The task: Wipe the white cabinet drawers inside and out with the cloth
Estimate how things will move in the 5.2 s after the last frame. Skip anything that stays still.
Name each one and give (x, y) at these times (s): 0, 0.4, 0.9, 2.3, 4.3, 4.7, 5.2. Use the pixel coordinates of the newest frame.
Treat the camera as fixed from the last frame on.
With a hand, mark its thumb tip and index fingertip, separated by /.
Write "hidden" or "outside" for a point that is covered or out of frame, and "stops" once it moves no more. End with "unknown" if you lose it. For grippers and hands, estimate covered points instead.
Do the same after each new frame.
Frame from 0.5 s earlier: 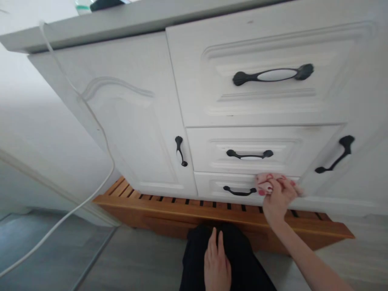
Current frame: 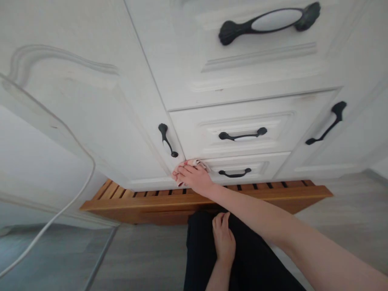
pink cloth with red pattern: (190, 171) (249, 169) (252, 191) (246, 183) (348, 283) (358, 285) (362, 275)
left hand: (224, 233)/(230, 214) (224, 234)/(230, 215) (227, 234)/(233, 215) (224, 234)/(230, 216) outside/(341, 277) outside/(352, 278) outside/(317, 246)
right hand: (184, 179)/(181, 177) (252, 173)/(239, 170) (261, 188)/(251, 186) (245, 189)/(242, 192) outside/(360, 257) outside/(373, 272) outside/(362, 259)

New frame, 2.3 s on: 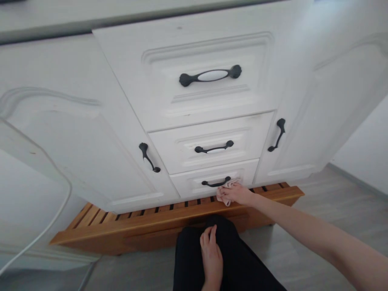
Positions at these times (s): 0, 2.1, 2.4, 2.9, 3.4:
pink cloth with red pattern: (228, 191) (306, 269) (311, 268) (316, 260) (301, 256)
left hand: (210, 246)/(216, 227) outside/(303, 266) outside/(309, 264) outside/(285, 241) (307, 272)/(298, 242)
right hand: (228, 196)/(225, 200) (339, 270)/(315, 244) (340, 278)/(323, 255) (332, 259)/(317, 246) unknown

